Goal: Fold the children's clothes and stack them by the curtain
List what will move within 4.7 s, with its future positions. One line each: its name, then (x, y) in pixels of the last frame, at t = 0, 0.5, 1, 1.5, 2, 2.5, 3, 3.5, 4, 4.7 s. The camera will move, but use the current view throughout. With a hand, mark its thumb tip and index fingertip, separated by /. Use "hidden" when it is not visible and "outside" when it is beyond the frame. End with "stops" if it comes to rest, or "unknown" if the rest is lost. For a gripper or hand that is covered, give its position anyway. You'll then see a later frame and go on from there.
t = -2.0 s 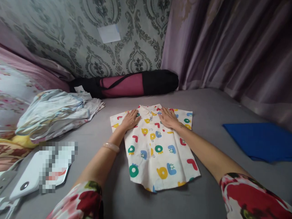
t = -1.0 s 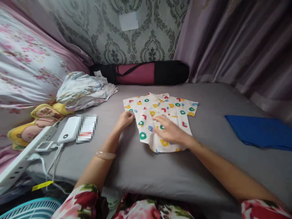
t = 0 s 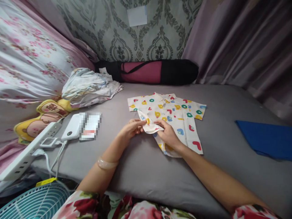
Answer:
white children's shirt with colorful letters: (170, 122) (165, 123) (162, 124) stops
left hand: (147, 121)/(145, 123) (134, 125)/(131, 126) (136, 122)/(137, 112) (136, 123)/(136, 114) (136, 132)/(136, 125) (136, 134)/(135, 131) (131, 110)/(128, 114) (133, 104)/(132, 104) (153, 122)/(153, 114) (146, 124)/(147, 116)
right hand: (157, 129)/(153, 123) (150, 160)/(144, 150) (176, 123)/(177, 115) (190, 162)/(181, 149) (197, 142)/(198, 144) (198, 142)/(193, 137) (192, 130)/(189, 130) (173, 133)/(174, 123) (178, 129)/(180, 119) (176, 137)/(176, 125)

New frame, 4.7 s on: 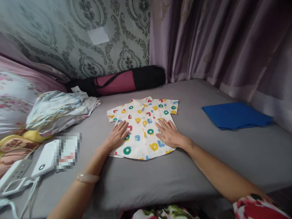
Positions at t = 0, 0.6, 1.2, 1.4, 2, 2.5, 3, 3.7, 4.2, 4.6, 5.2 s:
left hand: (128, 131)/(129, 123) (150, 145)/(147, 133) unknown
right hand: (157, 135)/(155, 124) (155, 128)/(150, 124) (152, 107)/(156, 102) (153, 103)/(157, 99) (151, 113)/(153, 107) (149, 144)/(147, 132) (152, 147)/(148, 147) (174, 125)/(175, 129) (172, 134)/(172, 135) (172, 135)/(172, 136) (171, 137)/(169, 134)

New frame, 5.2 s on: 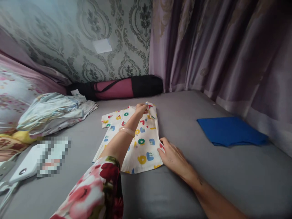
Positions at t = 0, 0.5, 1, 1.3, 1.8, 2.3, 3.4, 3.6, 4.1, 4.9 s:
white children's shirt with colorful letters: (133, 137) (131, 138) (130, 138) (128, 138) (123, 137) stops
left hand: (149, 105)/(148, 107) (140, 109)/(137, 111) (140, 117)/(139, 109) (149, 146)/(150, 137) (153, 157)/(152, 143) (152, 158)/(154, 147) (141, 146)/(139, 138) (139, 145)/(139, 138) (140, 144)/(136, 134) (140, 145)/(136, 135)
right hand: (160, 149)/(160, 145) (159, 158)/(150, 155) (151, 152)/(148, 155) (153, 132)/(149, 127) (139, 123)/(142, 117) (138, 116)/(139, 113) (137, 112)/(143, 107) (137, 112)/(143, 107) (128, 113)/(132, 109) (134, 113)/(139, 108)

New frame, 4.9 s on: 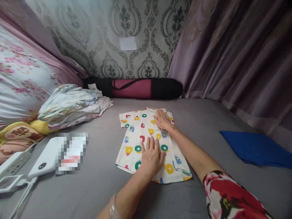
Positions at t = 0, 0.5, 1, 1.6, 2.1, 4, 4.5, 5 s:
white children's shirt with colorful letters: (151, 143) (151, 143) (151, 143) (151, 143) (151, 145) (150, 144) (159, 144) (161, 144)
left hand: (164, 152)/(158, 140) (164, 152)/(157, 140) (163, 152)/(157, 141) (157, 149)/(156, 141) (138, 138)/(135, 134) (130, 140)/(131, 141) (144, 143)/(145, 142) (147, 142)/(147, 142)
right hand: (154, 116)/(157, 111) (162, 116)/(164, 111) (163, 123)/(165, 117) (163, 151)/(162, 139) (163, 156)/(162, 142) (134, 112)/(132, 111) (155, 115)/(154, 108) (160, 116)/(158, 113)

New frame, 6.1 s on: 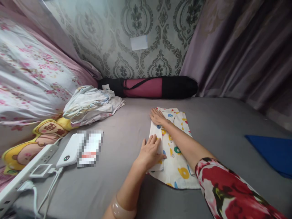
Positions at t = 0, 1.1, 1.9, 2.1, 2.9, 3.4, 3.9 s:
left hand: (166, 155)/(162, 140) (148, 137)/(152, 135) (144, 134)/(147, 132) (144, 133)/(146, 132) (147, 135)/(149, 134) (157, 142)/(160, 138) (160, 148)/(162, 143)
right hand: (150, 114)/(152, 110) (150, 124)/(152, 117) (146, 138)/(150, 129) (146, 140)/(149, 131) (155, 148)/(154, 137) (164, 121)/(167, 114) (164, 121)/(165, 115)

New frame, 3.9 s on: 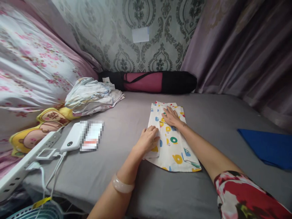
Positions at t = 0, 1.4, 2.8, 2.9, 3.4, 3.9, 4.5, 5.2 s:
white children's shirt with colorful letters: (170, 136) (173, 135) (173, 128) (173, 127) (171, 127) stops
left hand: (157, 138)/(160, 134) (158, 166)/(158, 152) (152, 138)/(150, 140) (152, 136)/(150, 139) (152, 135)/(149, 131) (145, 133)/(147, 128) (168, 140)/(167, 128) (167, 143)/(165, 130)
right hand: (163, 114)/(164, 109) (194, 173)/(186, 160) (194, 146)/(194, 150) (193, 143)/(194, 148) (191, 143)/(190, 141) (198, 139)/(193, 137) (174, 148)/(163, 138) (173, 146)/(163, 138)

